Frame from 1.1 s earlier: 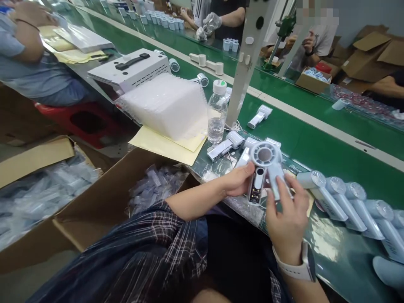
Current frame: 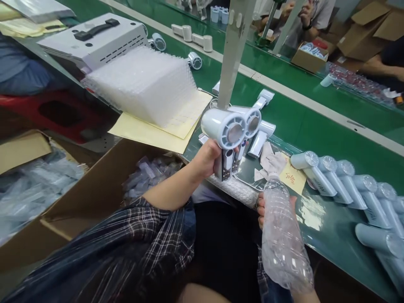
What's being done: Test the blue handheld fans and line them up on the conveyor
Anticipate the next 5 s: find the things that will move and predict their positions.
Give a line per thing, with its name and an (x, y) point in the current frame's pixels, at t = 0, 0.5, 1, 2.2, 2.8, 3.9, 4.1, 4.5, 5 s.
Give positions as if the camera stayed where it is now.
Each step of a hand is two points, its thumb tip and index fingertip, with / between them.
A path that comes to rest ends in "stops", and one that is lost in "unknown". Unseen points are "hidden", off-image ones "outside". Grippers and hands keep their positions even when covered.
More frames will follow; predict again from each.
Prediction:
blue handheld fan: (224, 139) (215, 142) (194, 132) (278, 132) (267, 126) (272, 140) (270, 136) (278, 139) (270, 169)
blue handheld fan: (246, 132) (233, 133) (221, 132) (292, 130) (281, 126) (287, 134) (285, 132) (287, 143) (277, 186)
clear plastic water bottle: (282, 236) (276, 217) (257, 185) (213, 87) stops
white charging cable: (249, 182) (249, 182) (249, 182) (258, 184) (243, 183) (245, 188) (249, 192) (225, 157) (225, 157)
small whitish wiping cloth: (271, 162) (271, 162) (271, 162) (271, 162) (271, 162) (271, 162) (271, 162) (276, 175) (296, 178)
left hand: (204, 141)/(229, 153) (197, 145)/(223, 154) (172, 131)/(205, 142) (269, 111)/(282, 143) (251, 111)/(269, 143) (248, 133)/(271, 158) (243, 117)/(271, 149) (261, 122)/(273, 156) (256, 152)/(266, 187)
right hand: (292, 195)/(257, 199) (288, 183)/(260, 186) (271, 145)/(256, 155) (281, 176)/(284, 176) (258, 176)/(257, 186) (274, 174)/(267, 184) (270, 180)/(264, 189) (289, 174)/(285, 176) (295, 169)/(290, 148)

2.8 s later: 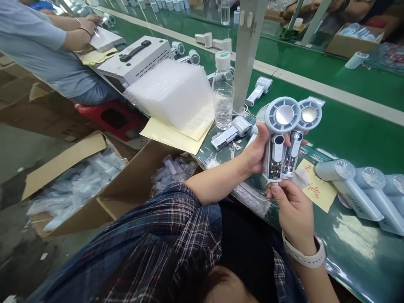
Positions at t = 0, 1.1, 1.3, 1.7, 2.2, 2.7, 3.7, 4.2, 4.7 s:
blue handheld fan: (278, 131) (281, 148) (280, 142) (288, 146) (277, 180) (281, 186) (264, 193) (278, 198) (268, 184)
blue handheld fan: (302, 129) (311, 137) (310, 135) (313, 149) (294, 196) (297, 206) (282, 222) (310, 243) (301, 218)
white charging cable: (252, 189) (255, 195) (259, 201) (236, 161) stops
small whitish wiping cloth: (300, 178) (300, 178) (300, 178) (298, 185) (320, 189) (354, 186) (299, 186) (336, 187) (353, 159)
left hand: (261, 115)/(283, 148) (255, 138)/(286, 166) (251, 122)/(286, 156) (271, 126)/(287, 164) (263, 159)/(276, 198) (270, 162)/(275, 205) (270, 159)/(268, 205) (283, 166)/(265, 216) (265, 155)/(260, 206)
right hand: (269, 184)/(268, 195) (288, 184)/(279, 195) (283, 191)/(276, 199) (311, 185)/(307, 186) (313, 182)/(311, 155) (367, 174)/(323, 165) (294, 187)/(281, 156) (332, 172)/(302, 155) (356, 151)/(363, 127)

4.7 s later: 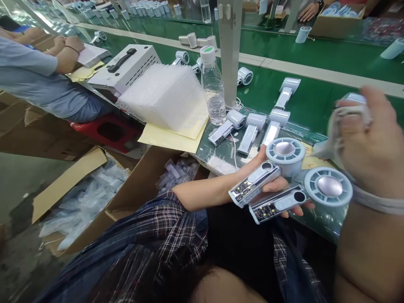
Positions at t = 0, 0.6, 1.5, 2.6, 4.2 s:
blue handheld fan: (268, 168) (294, 158) (308, 161) (313, 182) (256, 123)
blue handheld fan: (303, 195) (337, 175) (353, 180) (385, 213) hidden
small whitish wiping cloth: (344, 130) hidden hidden (307, 145) (307, 145)
left hand: (261, 141)/(263, 191) (305, 160)/(305, 154) (313, 162)/(309, 161) (301, 194)/(316, 166) (286, 131)/(280, 136)
right hand: (347, 123)/(351, 99) (334, 195)/(325, 169) (353, 183)/(320, 181) (314, 201)/(350, 182) unknown

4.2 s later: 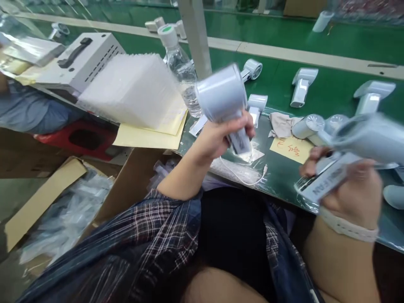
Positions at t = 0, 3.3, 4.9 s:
blue handheld fan: (226, 105) (263, 141) outside
blue handheld fan: hidden (282, 163) outside
left hand: (254, 109)/(253, 117) (247, 124)/(265, 163) unknown

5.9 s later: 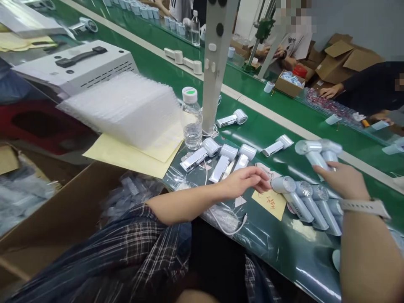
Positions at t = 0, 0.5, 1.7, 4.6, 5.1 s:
blue handheld fan: (330, 151) (269, 156) (271, 157) (289, 197) (291, 198)
blue handheld fan: (312, 154) (249, 170) (241, 171) (268, 177) (270, 179)
white charging cable: (226, 231) (225, 231) (222, 214) (243, 217) (243, 217)
left hand: (270, 179)/(268, 181) (244, 161)/(257, 174) (219, 152)/(250, 179) (267, 190)/(264, 176) (269, 195)/(260, 175)
right hand: (313, 166)/(321, 166) (251, 211)/(257, 218) (250, 205)/(247, 213) (283, 214)/(278, 203) (296, 217)/(278, 205)

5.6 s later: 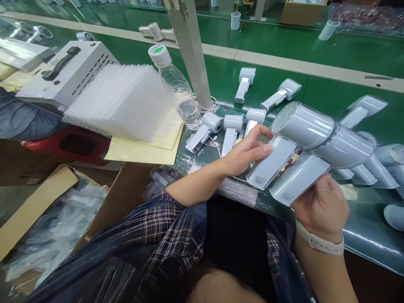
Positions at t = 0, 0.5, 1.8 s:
blue handheld fan: (325, 160) (322, 166) (330, 192)
blue handheld fan: (290, 139) (281, 140) (284, 173)
left hand: (276, 146)/(270, 142) (283, 149)/(285, 153) (284, 170)/(298, 163)
right hand: (322, 168)/(303, 163) (330, 168)/(299, 169) (281, 196)/(322, 173)

